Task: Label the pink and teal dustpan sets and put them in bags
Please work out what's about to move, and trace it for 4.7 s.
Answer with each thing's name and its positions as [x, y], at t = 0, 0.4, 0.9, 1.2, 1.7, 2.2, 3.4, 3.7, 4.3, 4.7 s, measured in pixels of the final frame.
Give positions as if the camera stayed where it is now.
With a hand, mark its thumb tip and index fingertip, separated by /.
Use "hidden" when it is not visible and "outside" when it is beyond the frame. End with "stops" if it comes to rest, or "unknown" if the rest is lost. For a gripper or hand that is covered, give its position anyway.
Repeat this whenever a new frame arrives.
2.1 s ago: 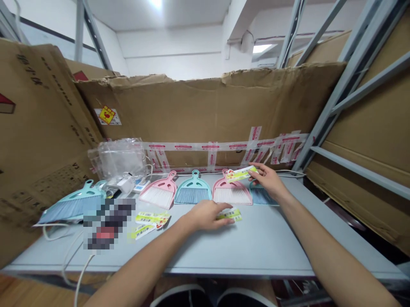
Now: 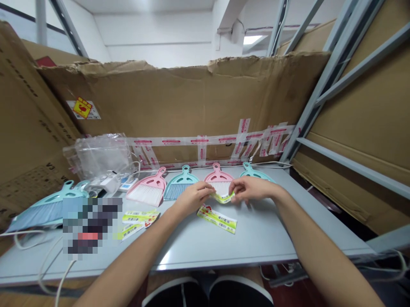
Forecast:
green and white paper label: [224, 199] [223, 203] [222, 200] [223, 198] [223, 194] [223, 190] [218, 190] stops
green and white paper label: [218, 218] [218, 218] [218, 218] [218, 218] [218, 218] [218, 218] [218, 218] [222, 219] [221, 214] [211, 185]
left hand: [209, 194]/[216, 194] [210, 199]/[217, 202] [210, 199]/[218, 200] [210, 197]/[216, 198] [208, 196]/[216, 194] [210, 196]/[216, 191] [220, 207]/[224, 204] [225, 226]/[232, 219] [223, 217]/[231, 212] [216, 191]/[212, 171]
right hand: [232, 204]/[232, 198] [233, 204]/[234, 202] [232, 201]/[233, 200] [232, 200]/[234, 199] [231, 194]/[232, 195] [229, 190]/[231, 191] [234, 175]/[233, 178] [247, 166]/[247, 168] [237, 169]/[237, 172] [224, 172]/[223, 180]

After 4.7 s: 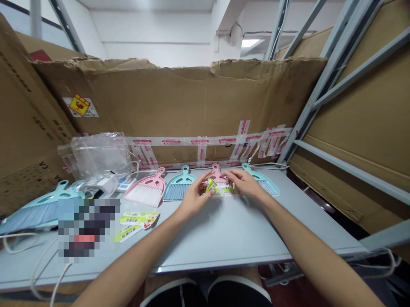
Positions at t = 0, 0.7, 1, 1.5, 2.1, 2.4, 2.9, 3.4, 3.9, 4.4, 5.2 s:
green and white paper label: [212, 185] [209, 179] [218, 180] [223, 207] [222, 191] [256, 196] [267, 196] [267, 198] [266, 195] stops
left hand: [217, 191]/[213, 171] [199, 172]/[201, 179] [217, 188]/[214, 195] [220, 193]/[215, 196] [213, 183]/[208, 192] [247, 191]/[242, 205] [255, 192]/[250, 207] stops
right hand: [224, 172]/[223, 180] [215, 186]/[213, 178] [226, 170]/[229, 173] [215, 186]/[214, 186] [226, 185]/[230, 178] [258, 186]/[259, 182] [269, 186]/[272, 185] [268, 189]/[270, 187] [271, 186]/[272, 185] [270, 187]/[271, 186] [270, 183]/[269, 182]

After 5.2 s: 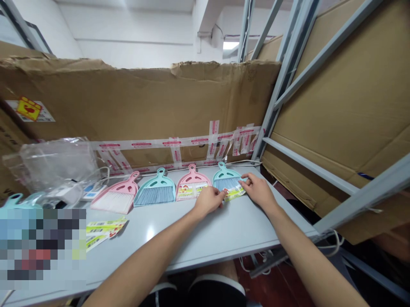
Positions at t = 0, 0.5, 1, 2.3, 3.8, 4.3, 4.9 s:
green and white paper label: [234, 192] [233, 189] [230, 187] [229, 185] stops
green and white paper label: [104, 225] [104, 225] [104, 225] [104, 225] [104, 225] [104, 225] [128, 200]
left hand: [226, 192]/[222, 204] [219, 189]/[222, 196] [221, 187]/[222, 194] [231, 199]/[225, 186] [234, 225]/[232, 210] [128, 237]/[133, 219] [122, 198]/[130, 198]
right hand: [240, 181]/[241, 180] [241, 180]/[241, 179] [238, 178]/[237, 177] [238, 178]/[239, 177] [243, 176]/[242, 176] [228, 179]/[227, 179] [172, 177]/[169, 176]

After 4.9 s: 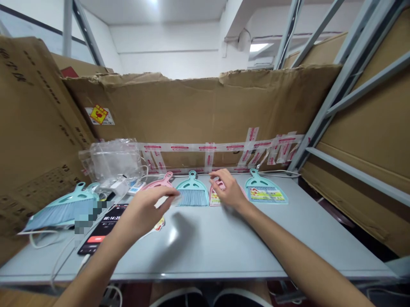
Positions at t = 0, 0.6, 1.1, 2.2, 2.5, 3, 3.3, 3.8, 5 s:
green and white paper label: [172, 198] [204, 194] [204, 193] [193, 210] [192, 208] [193, 207] [192, 206] [192, 205] [191, 198]
left hand: [174, 197]/[179, 197] [191, 188]/[195, 180] [194, 188]/[193, 177] [184, 206]/[191, 193] [185, 205]/[191, 193] [183, 203]/[186, 191] [181, 203]/[185, 191] [183, 200]/[186, 189] [180, 195]/[184, 188]
right hand: [212, 180]/[209, 179] [209, 193]/[210, 184] [205, 193]/[210, 187] [197, 205]/[194, 195] [199, 203]/[195, 195] [199, 201]/[198, 194] [198, 201]/[197, 194] [200, 199]/[198, 192] [200, 194]/[198, 190]

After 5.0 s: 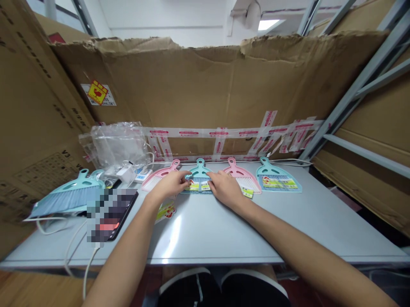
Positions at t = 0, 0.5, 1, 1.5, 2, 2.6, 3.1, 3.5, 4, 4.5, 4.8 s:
green and white paper label: [245, 192] [245, 192] [238, 185] [241, 185] [240, 186] [240, 183] [238, 184] [236, 182] [240, 184] stops
green and white paper label: [200, 186] [200, 186] [208, 183] [214, 182] [201, 184] stops
green and white paper label: [164, 213] [164, 213] [164, 213] [164, 213] [164, 213] [164, 213] [164, 213] [164, 213] [170, 214] [176, 216] [166, 221]
left hand: [189, 183]/[192, 175] [191, 181]/[193, 177] [202, 181]/[206, 176] [212, 189]/[216, 186] [228, 207]/[234, 190] [229, 202]/[233, 190] [228, 203]/[232, 189] [228, 201]/[231, 190] [183, 203]/[181, 190] [178, 221]/[181, 213] [183, 219]/[189, 214]
right hand: [211, 182]/[208, 177] [211, 182]/[209, 180] [231, 181]/[231, 173] [251, 190]/[238, 172] [255, 187]/[243, 184] [253, 185]/[244, 181] [251, 183]/[246, 185] [253, 183]/[243, 179] [237, 173]/[229, 168] [223, 184]/[214, 181] [218, 191]/[208, 188]

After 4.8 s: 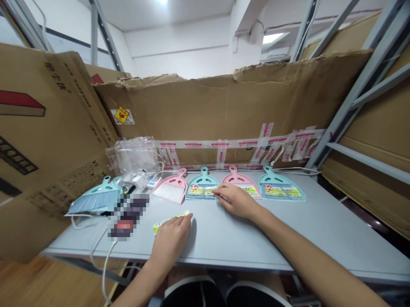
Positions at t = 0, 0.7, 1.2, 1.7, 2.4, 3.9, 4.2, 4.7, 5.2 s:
green and white paper label: [170, 221] [204, 206] [170, 192] [163, 204] [163, 203] [170, 199] stops
left hand: [186, 222]/[192, 218] [195, 195]/[196, 193] [164, 186]/[160, 178] [159, 192]/[159, 185] [157, 188]/[158, 185] [162, 193]/[162, 186] [162, 190]/[164, 183] [164, 187]/[166, 186] [161, 183]/[163, 183]
right hand: [218, 197]/[210, 194] [204, 205]/[202, 197] [171, 195]/[171, 188] [162, 204]/[167, 205] [165, 203]/[169, 205] [179, 205]/[177, 205] [175, 202]/[176, 203] [173, 201]/[175, 200] [175, 194]/[180, 191]

